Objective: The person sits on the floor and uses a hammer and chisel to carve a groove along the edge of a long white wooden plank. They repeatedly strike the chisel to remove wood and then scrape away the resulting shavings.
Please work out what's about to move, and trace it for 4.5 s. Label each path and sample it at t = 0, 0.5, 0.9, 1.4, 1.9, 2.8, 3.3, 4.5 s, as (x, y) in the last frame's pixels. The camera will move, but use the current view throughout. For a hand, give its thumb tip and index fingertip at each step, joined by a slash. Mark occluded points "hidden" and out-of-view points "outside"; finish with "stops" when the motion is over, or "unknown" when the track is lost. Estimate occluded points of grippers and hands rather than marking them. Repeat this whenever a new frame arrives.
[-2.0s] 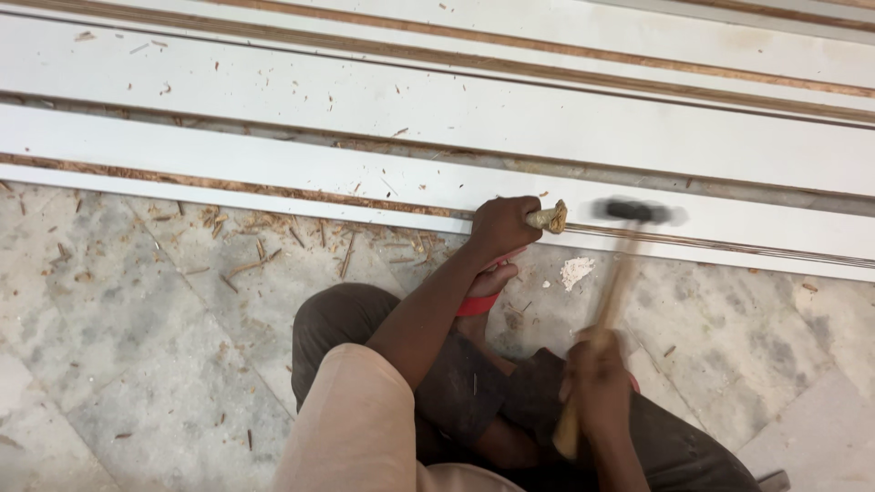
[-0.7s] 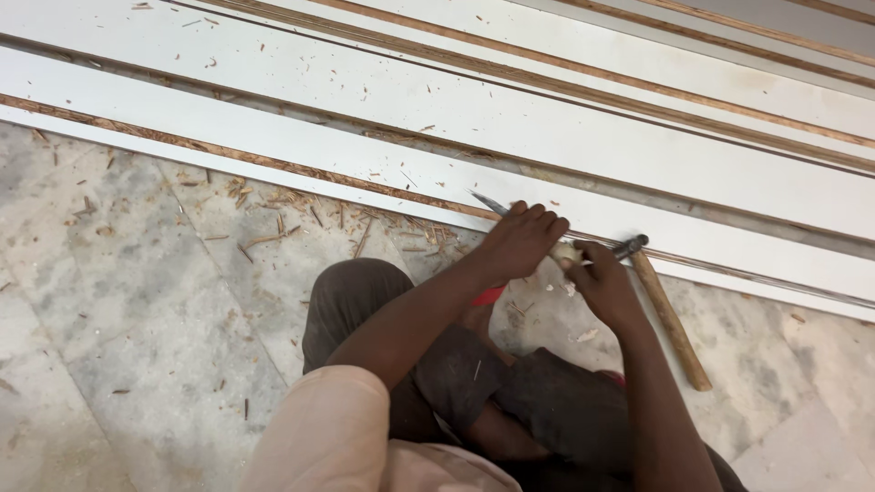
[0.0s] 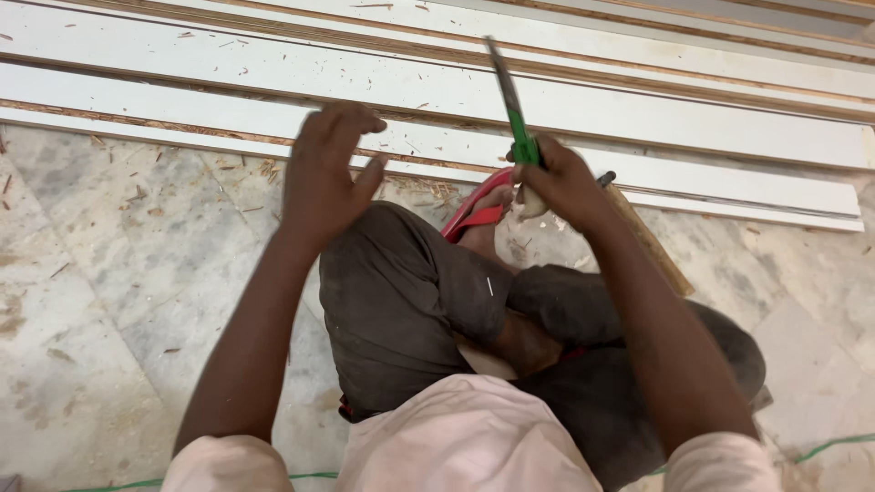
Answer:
green-necked chisel: (520, 134) (695, 153) (652, 221) (700, 220) (513, 118) (455, 132) (420, 125) (435, 126)
left hand: (386, 158)/(382, 126) (442, 225)/(445, 202) (445, 202)/(445, 185) (453, 177)/(448, 154) (452, 167)/(434, 138) (454, 148)/(457, 163) (454, 157)/(457, 166) (459, 153)/(464, 165)
right hand: (520, 168)/(521, 158) (681, 173)/(701, 169) (652, 227)/(666, 215) (679, 222)/(684, 219) (520, 122)/(515, 115) (480, 141)/(461, 129) (448, 137)/(425, 120) (461, 134)/(437, 122)

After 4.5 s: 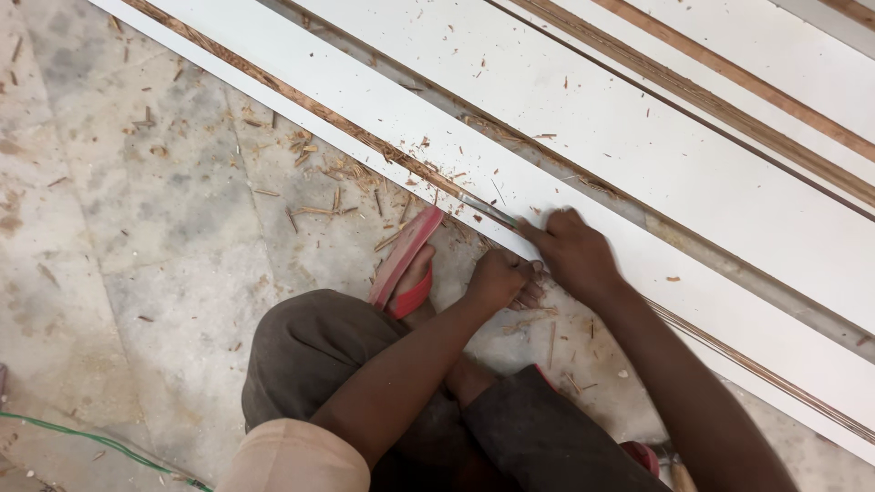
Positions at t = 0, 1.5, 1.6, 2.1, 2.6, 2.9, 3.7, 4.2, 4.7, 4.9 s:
green-necked chisel: (517, 225) (573, 256) (584, 260) (533, 234) (515, 224) (566, 253) (548, 233) (547, 240) (559, 234) (558, 231)
long white grooved plank: (485, 195) (492, 199) (492, 201) (493, 201) (492, 200) (494, 200) (492, 189) (499, 184) stops
left hand: (536, 264)/(535, 280) (527, 251)/(532, 269) (529, 251)/(535, 269) (533, 257)/(537, 272) (533, 258)/(538, 276) (535, 260)/(540, 278) (531, 249)/(539, 268) (550, 277)/(569, 249) (553, 267)/(563, 235) (532, 287)/(543, 247)
right hand: (547, 252)/(520, 224) (588, 274)/(573, 252) (592, 277)/(577, 254) (551, 258)/(532, 231) (542, 255)/(522, 226) (562, 264)/(553, 247) (561, 262)/(548, 237) (576, 269)/(572, 247) (576, 259)/(570, 245) (578, 249)/(566, 229)

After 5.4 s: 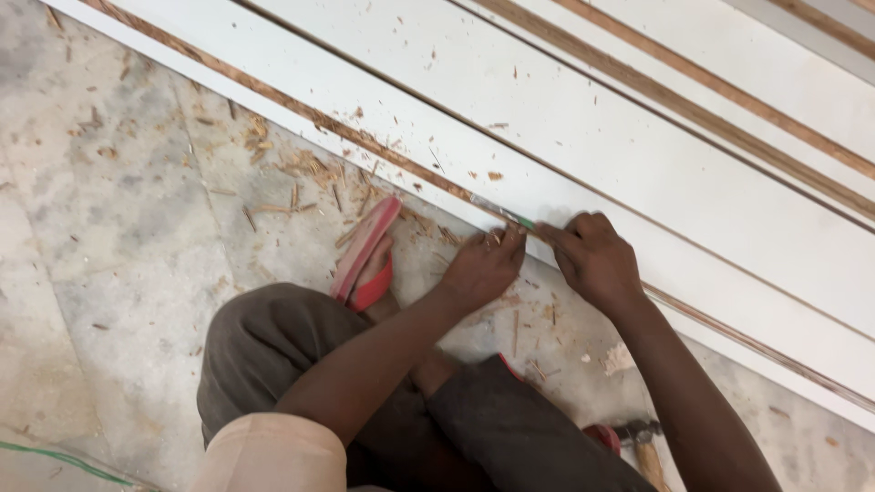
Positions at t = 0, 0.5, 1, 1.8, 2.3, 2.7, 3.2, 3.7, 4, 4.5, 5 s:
green-necked chisel: (526, 224) (505, 208) (538, 232) (559, 240) (530, 221) (547, 238) (540, 226) (511, 213) (455, 180) (451, 175) (444, 171)
left hand: (508, 258)/(518, 230) (508, 279)/(525, 244) (506, 280)/(526, 245) (504, 279)/(523, 244) (507, 279)/(524, 247) (510, 290)/(530, 252) (511, 283)/(530, 249) (516, 288)/(530, 258) (514, 287)/(530, 261) (519, 285)/(530, 262) (520, 280)/(531, 260)
right hand: (552, 245)/(536, 226) (528, 237)/(513, 215) (552, 248)/(539, 228) (580, 260)/(565, 240) (556, 247)/(541, 227) (564, 253)/(552, 235) (553, 243)/(543, 225) (522, 221)/(510, 206) (482, 199)/(461, 180) (479, 194)/(456, 175) (472, 189)/(449, 172)

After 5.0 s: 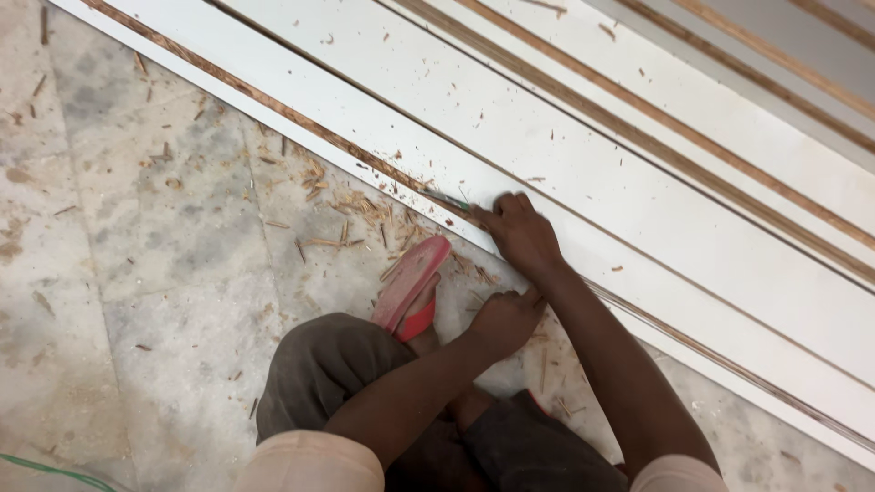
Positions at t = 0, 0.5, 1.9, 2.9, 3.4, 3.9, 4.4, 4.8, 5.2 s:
green-necked chisel: (469, 210) (490, 215) (475, 206) (441, 178) (482, 211) (490, 207) (480, 208) (483, 210) (515, 232)
left hand: (530, 316)/(541, 297) (536, 320)/(548, 296) (550, 322)/(554, 308) (567, 328)/(568, 318) (560, 327)/(564, 317) (567, 326)/(569, 319) (558, 327)/(561, 316) (564, 328)/(566, 321) (565, 328)/(571, 314)
right hand: (493, 228)/(474, 212) (510, 237)/(494, 220) (490, 224)/(478, 206) (448, 193)/(456, 191) (496, 225)/(477, 209) (506, 227)/(492, 213) (494, 230)/(479, 217) (506, 230)/(487, 215) (533, 249)/(519, 232)

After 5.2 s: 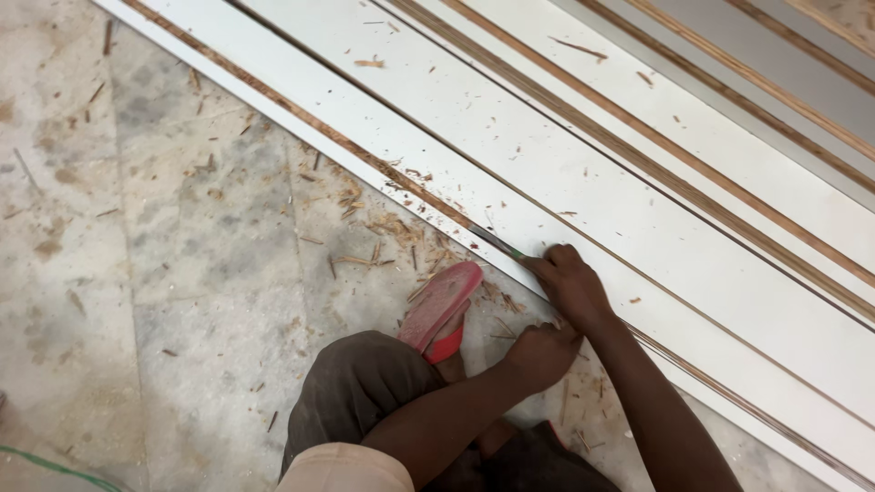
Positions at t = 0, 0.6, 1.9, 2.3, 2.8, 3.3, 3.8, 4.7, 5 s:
green-necked chisel: (520, 257) (686, 431) (599, 328) (585, 323) (545, 296) (483, 241) (504, 255) (557, 298) (569, 307)
left hand: (563, 349)/(568, 336) (503, 283)/(509, 272) (556, 364)/(570, 333) (556, 358)/(569, 327) (554, 371)/(568, 341) (552, 372)/(563, 352) (555, 367)/(564, 341) (559, 373)/(566, 333) (555, 370)/(564, 328)
right hand: (537, 273)/(524, 257) (694, 447)/(685, 434) (601, 341)/(600, 319) (594, 336)/(591, 320) (562, 318)/(550, 298) (502, 264)/(491, 250) (530, 282)/(514, 264) (572, 318)/(562, 304) (579, 324)/(572, 312)

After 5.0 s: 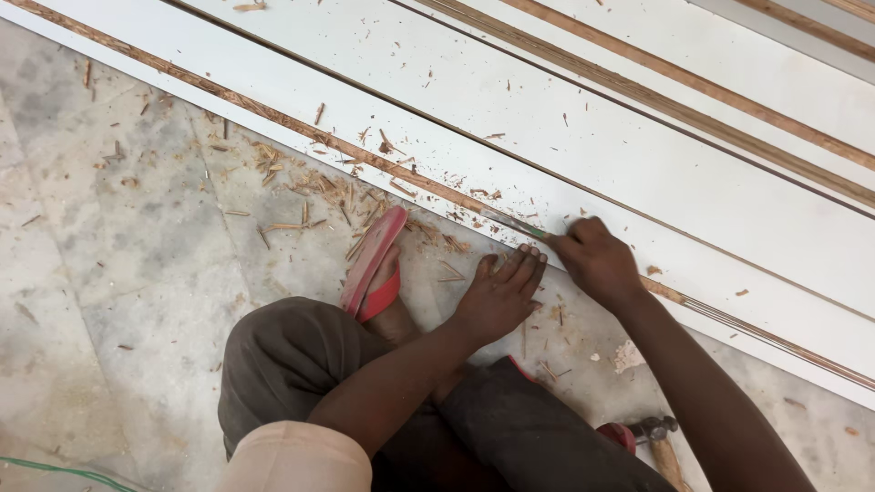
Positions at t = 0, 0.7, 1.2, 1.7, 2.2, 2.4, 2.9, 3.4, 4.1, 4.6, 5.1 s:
green-necked chisel: (543, 236) (520, 229) (544, 243) (523, 227) (541, 235) (511, 206) (475, 198) (443, 182) (464, 207) (352, 137) (372, 137)
left hand: (536, 307)/(540, 260) (531, 304)/(536, 266) (540, 308)/(546, 264) (541, 314)/(545, 271) (549, 312)/(551, 268) (557, 320)/(564, 276) (559, 318)/(564, 285) (559, 312)/(565, 285) (221, 92)/(165, 87) (226, 93)/(119, 47) (231, 99)/(140, 44)
right hand: (556, 253)/(547, 241) (531, 243)/(518, 230) (555, 256)/(548, 244) (534, 243)/(526, 230) (557, 252)/(545, 239) (529, 226)/(521, 214) (502, 217)/(487, 205) (458, 192)/(466, 193) (487, 228)/(471, 210) (386, 160)/(368, 146) (406, 155)/(382, 142)

